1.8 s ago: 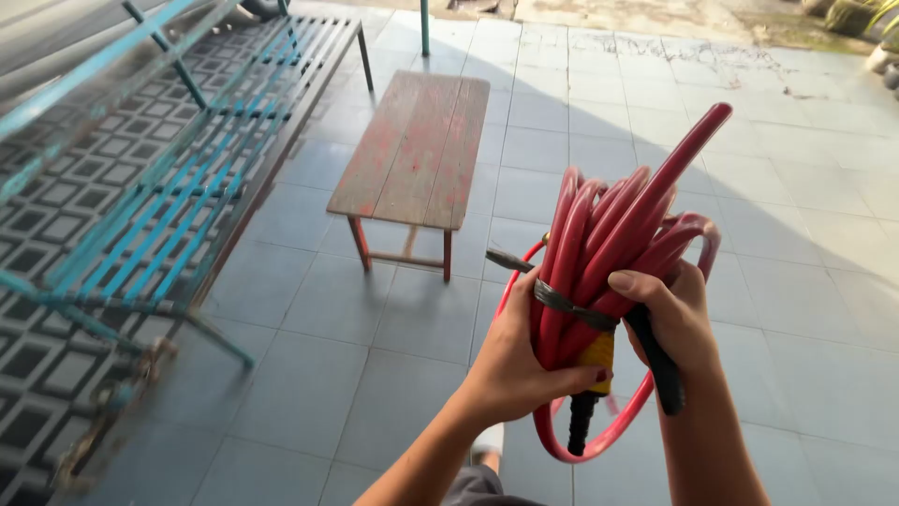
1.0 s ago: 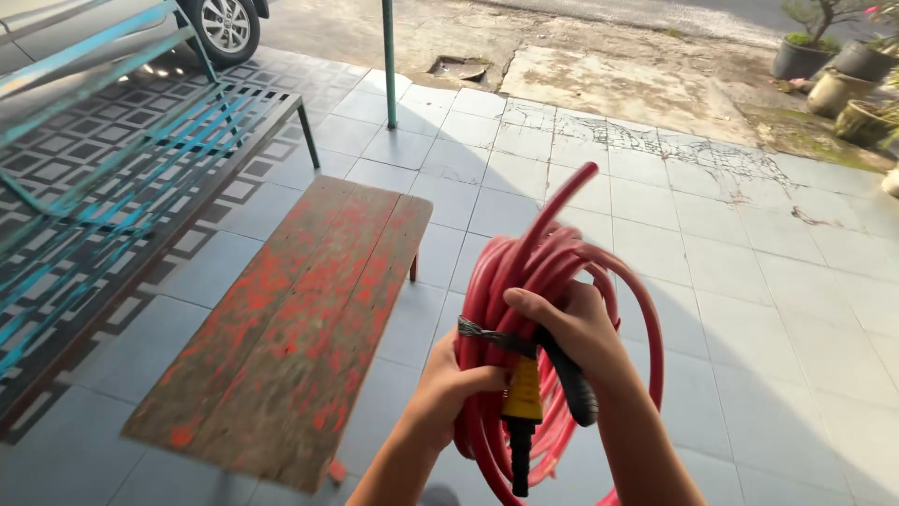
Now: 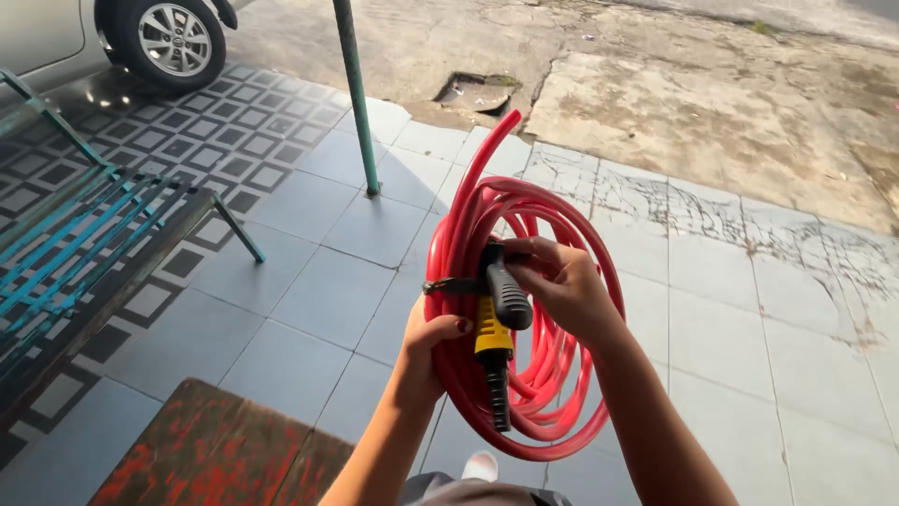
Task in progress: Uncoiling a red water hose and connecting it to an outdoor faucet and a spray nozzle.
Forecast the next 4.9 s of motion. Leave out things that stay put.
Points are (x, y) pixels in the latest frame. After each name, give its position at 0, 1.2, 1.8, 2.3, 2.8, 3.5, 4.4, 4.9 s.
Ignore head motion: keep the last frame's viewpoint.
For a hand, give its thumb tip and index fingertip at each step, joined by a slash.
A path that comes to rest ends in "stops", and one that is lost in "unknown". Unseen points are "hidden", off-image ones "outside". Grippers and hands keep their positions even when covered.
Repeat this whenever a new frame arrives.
red water hose: (513, 302) outside outside outside outside outside outside outside
yellow and black spray nozzle: (494, 320) outside outside outside outside outside outside outside
black rubber tie strap: (454, 287) outside outside outside outside outside outside outside
left hand: (459, 323)/(474, 272) outside outside outside outside outside outside outside
right hand: (512, 266)/(501, 247) outside outside outside outside outside outside outside

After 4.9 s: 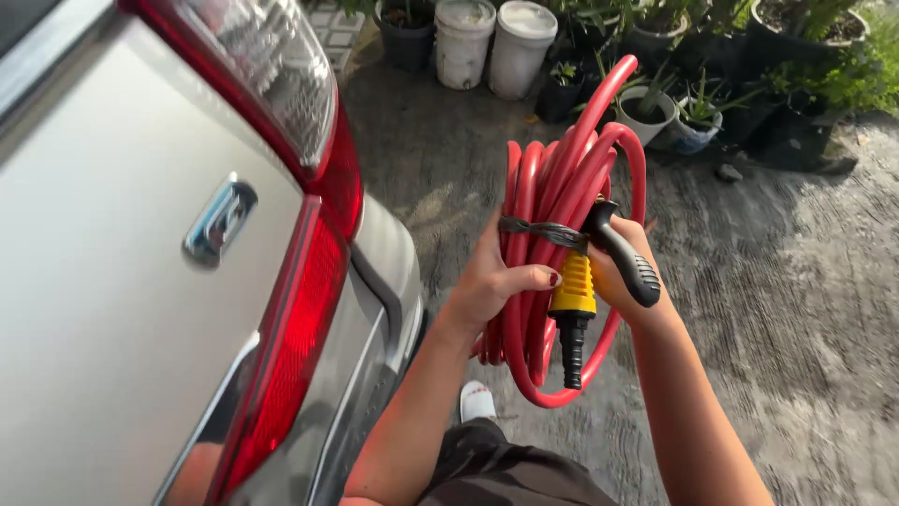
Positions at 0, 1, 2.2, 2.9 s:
red water hose: (555, 232) outside outside outside
yellow and black spray nozzle: (576, 281) outside outside outside
black rubber tie strap: (542, 231) outside outside outside
left hand: (547, 276)/(540, 187) outside outside outside
right hand: (576, 237)/(573, 241) outside outside outside

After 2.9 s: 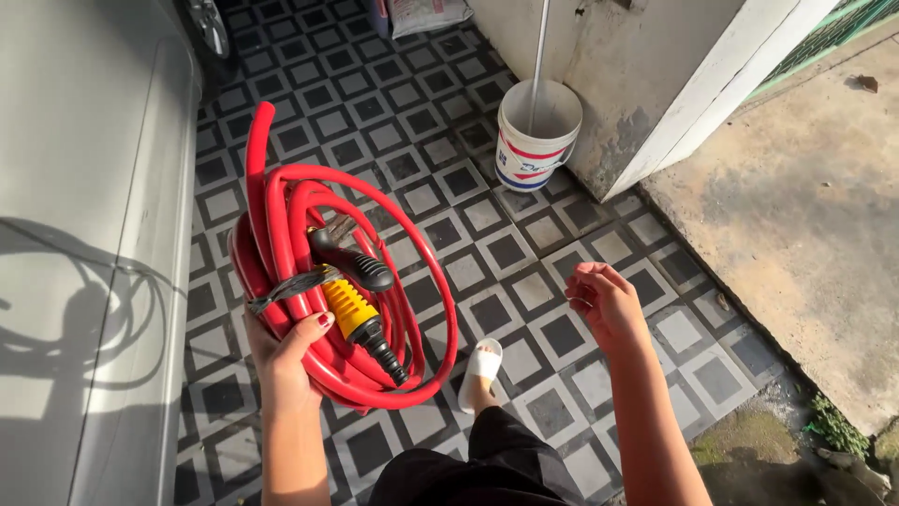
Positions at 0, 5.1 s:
red water hose: (330, 281) (338, 7)
yellow and black spray nozzle: (347, 299) (318, 12)
left hand: (321, 319)/(276, 264) (327, 18)/(332, 19)
right hand: (584, 270)/(581, 271) outside

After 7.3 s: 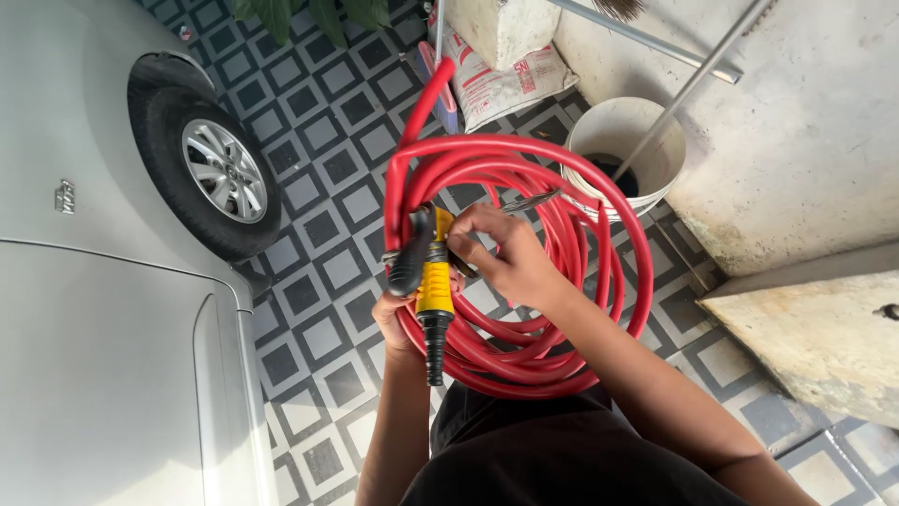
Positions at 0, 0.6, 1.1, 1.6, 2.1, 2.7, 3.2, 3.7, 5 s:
red water hose: (513, 260) (492, 246) (498, 254) (507, 247) (503, 218) (501, 222) (495, 215) (439, 121) outside
yellow and black spray nozzle: (434, 278) (482, 239) (523, 233) (551, 237) (536, 212) (531, 224) (519, 209) (459, 113) outside
black rubber tie strap: (513, 208) (501, 205) (488, 208) (506, 206) (655, 179) (599, 245) (654, 225) outside outside
left hand: (403, 293)/(440, 253) (454, 248)/(454, 221) (503, 237)/(493, 196) (504, 238)/(506, 204) (490, 218)/(502, 192) (487, 227)/(501, 202) (477, 228)/(488, 201) (418, 127)/(424, 101) outside
right hand: (456, 244)/(455, 237) (544, 230)/(534, 233) (494, 180)/(490, 182) (523, 204)/(534, 200) (663, 161)/(644, 191) (550, 197)/(545, 183) (651, 169)/(616, 149) outside outside

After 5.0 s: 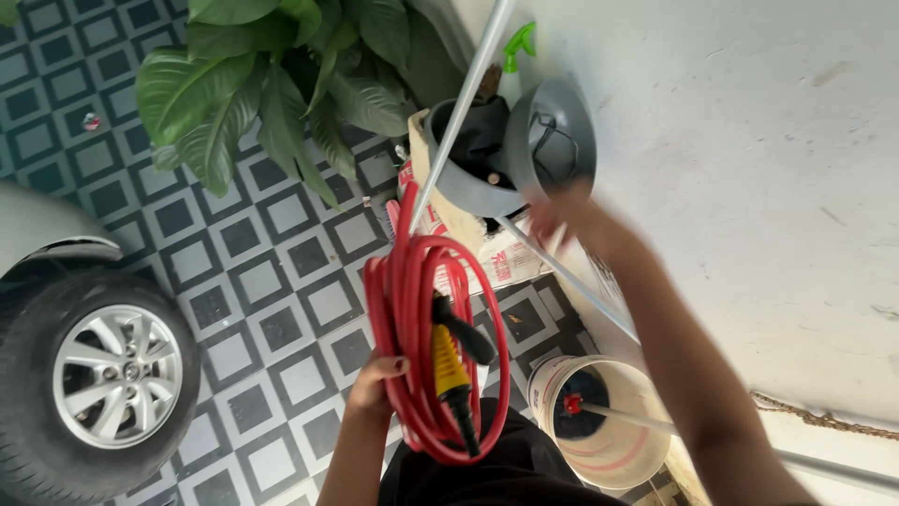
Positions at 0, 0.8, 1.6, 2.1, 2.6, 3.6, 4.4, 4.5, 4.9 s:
red water hose: (421, 337) (398, 497) outside outside outside (338, 401) (387, 349) (388, 350) (379, 345)
yellow and black spray nozzle: (449, 360) outside outside outside outside (587, 239) (487, 186) (486, 187) (484, 193)
left hand: (396, 369)/(416, 330) outside/(419, 442) outside outside outside (331, 424)/(317, 396) (372, 401)/(354, 365) (374, 404)/(356, 366) (363, 401)/(351, 362)
right hand: (540, 209)/(533, 228) outside outside outside outside (563, 239)/(597, 224) (470, 185)/(503, 180) (470, 187)/(503, 182) (483, 238)/(497, 231)

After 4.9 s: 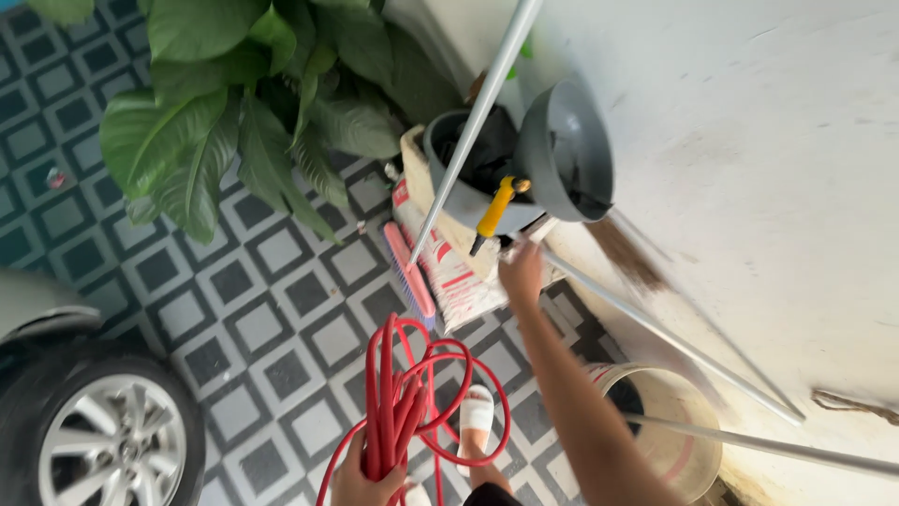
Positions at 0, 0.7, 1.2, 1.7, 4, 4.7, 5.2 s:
red water hose: (405, 401) outside outside outside outside outside outside
left hand: (397, 472)/(376, 424) outside outside outside outside outside outside
right hand: (499, 260)/(513, 250) (500, 489)/(523, 455) outside outside outside outside outside

